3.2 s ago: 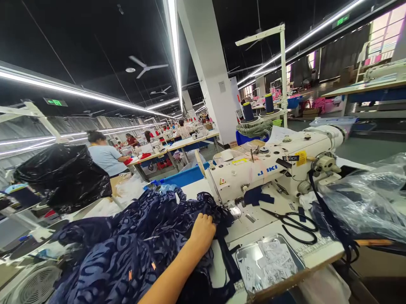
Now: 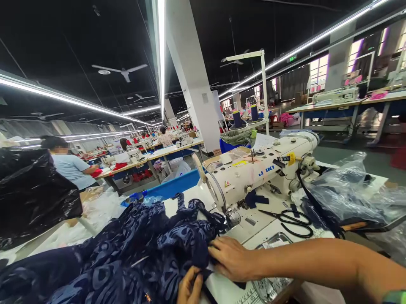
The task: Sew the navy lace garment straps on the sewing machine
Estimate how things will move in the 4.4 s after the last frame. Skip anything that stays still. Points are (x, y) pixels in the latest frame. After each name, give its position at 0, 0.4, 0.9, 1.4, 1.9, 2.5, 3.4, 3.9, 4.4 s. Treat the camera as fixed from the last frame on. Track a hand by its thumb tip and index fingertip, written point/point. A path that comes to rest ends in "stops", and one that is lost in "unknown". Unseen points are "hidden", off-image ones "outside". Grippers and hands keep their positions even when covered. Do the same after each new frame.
navy lace bra with straps: (190, 236) (186, 233) (186, 239) (194, 244) (193, 237) (197, 219) (193, 219) (194, 225) (194, 225)

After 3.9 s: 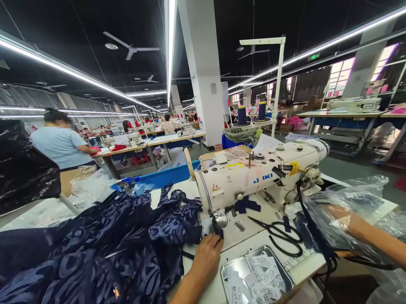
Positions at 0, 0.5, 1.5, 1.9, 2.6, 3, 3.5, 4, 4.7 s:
small navy fastener tab: hidden (299, 228) (221, 228) (220, 229) (218, 228) (218, 227) stops
left hand: (211, 252)/(225, 245) (212, 251)/(224, 245) (216, 249)/(226, 246) (216, 254)/(224, 250) (218, 245)/(224, 243) (217, 249)/(225, 240) (212, 245)/(217, 234) (212, 242)/(218, 233) (212, 239)/(217, 231)
right hand: (324, 215)/(315, 213) (305, 246)/(300, 242) (226, 228)/(223, 234) (223, 227)/(225, 234) (226, 232)/(222, 237) (229, 236)/(221, 236) (227, 233)/(221, 234) (226, 228)/(218, 227) (230, 227)/(217, 225)

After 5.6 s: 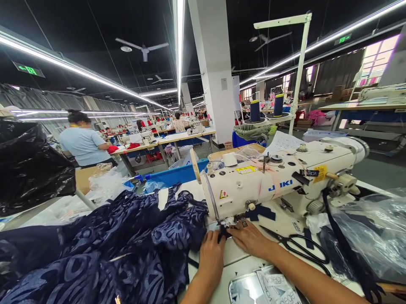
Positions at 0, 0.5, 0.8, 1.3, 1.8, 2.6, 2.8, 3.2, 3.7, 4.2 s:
left hand: (216, 245)/(224, 239) (219, 242)/(226, 239) (217, 244)/(227, 240) (208, 252)/(226, 240) (209, 247)/(227, 238) (212, 234)/(220, 232) (209, 238)/(214, 234) (208, 237)/(216, 227) (212, 220)/(215, 226) (214, 220)/(217, 220)
right hand: (234, 235)/(227, 232) (233, 237)/(224, 236) (233, 237)/(226, 240) (233, 237)/(230, 241) (233, 236)/(229, 239) (232, 227)/(227, 226) (231, 223)/(227, 220) (230, 223)/(226, 230) (233, 225)/(229, 230) (233, 225)/(230, 231)

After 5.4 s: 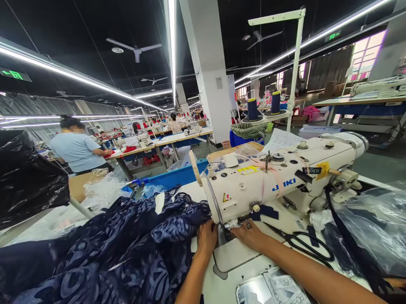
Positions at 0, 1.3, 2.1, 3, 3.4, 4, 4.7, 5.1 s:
navy lace bra with straps: (180, 225) (172, 215) (179, 247) (176, 257) (176, 252) (177, 252) (176, 252) (177, 249)
small navy fastener tab: hidden hidden (202, 295) outside (200, 301) (201, 303) (200, 301) (202, 299)
left hand: (213, 225)/(217, 224) (199, 226)/(197, 225) (203, 298)/(211, 296) outside outside/(199, 295) outside outside (193, 301)/outside
right hand: (235, 229)/(232, 232) (253, 233)/(251, 230) (239, 252)/(246, 256) (196, 284)/(205, 287) (198, 285)/(206, 287) (199, 280)/(205, 288) (204, 297)/(207, 299) (203, 296)/(208, 298)

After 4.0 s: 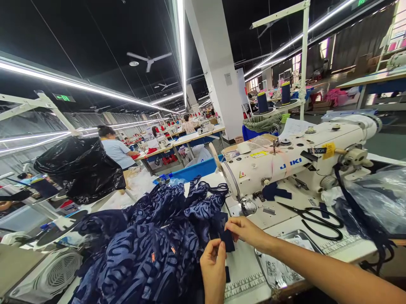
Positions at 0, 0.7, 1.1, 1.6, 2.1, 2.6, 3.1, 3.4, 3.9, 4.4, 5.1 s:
navy lace bra with straps: (207, 212) (206, 213) (206, 211) (206, 212) (206, 212) (206, 213) (207, 212) (211, 215) (211, 218) (214, 227) (213, 227)
small navy fastener tab: (227, 241) (227, 242) (228, 241) (227, 243) (226, 244) (226, 245) (226, 245) (230, 250) (228, 264) (232, 259) (233, 261)
navy lace bra with long band: hidden hidden hidden hidden hidden hidden hidden (165, 284) (165, 284) (165, 284) (166, 301)
left hand: (226, 242)/(225, 246) (223, 242)/(223, 246) (222, 240)/(223, 246) (220, 239)/(221, 249) (227, 243)/(229, 245) (226, 243)/(228, 246) (225, 243)/(228, 245) (226, 252)/(232, 253) (221, 259)/(229, 262) outside outside
right hand: (224, 227)/(229, 235) (229, 240)/(231, 242) (228, 240)/(232, 242) (227, 243)/(236, 247) (227, 237)/(234, 241) (228, 238)/(234, 242) (227, 239)/(234, 243) (228, 246)/(236, 251) (228, 258)/(237, 262) (234, 256)/(246, 263) (236, 256)/(249, 263)

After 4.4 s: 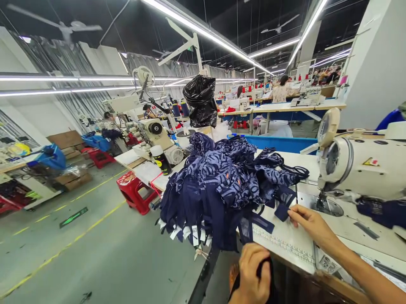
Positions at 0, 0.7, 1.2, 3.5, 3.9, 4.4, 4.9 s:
navy lace bra with straps: (278, 182) (275, 183) (276, 182) (274, 170) (276, 169) (272, 167) (273, 168)
small navy fastener tab: (282, 212) (281, 214) (281, 213) (279, 203) (285, 195) (282, 188) (282, 192)
navy lace bra with long band: (216, 190) (219, 197) (217, 199) hidden hidden hidden hidden
left hand: (262, 256)/(267, 251) (224, 241)/(226, 246) (226, 245)/(231, 247) (271, 214)/(268, 207) (291, 195)/(286, 201) (286, 186)/(283, 192) (285, 189)/(282, 196)
right hand: (287, 211)/(295, 223) (286, 213)/(297, 227) (286, 212)/(297, 226) (285, 199)/(289, 211) (296, 195)/(298, 206) (353, 221)/(340, 213) (353, 221)/(341, 211)

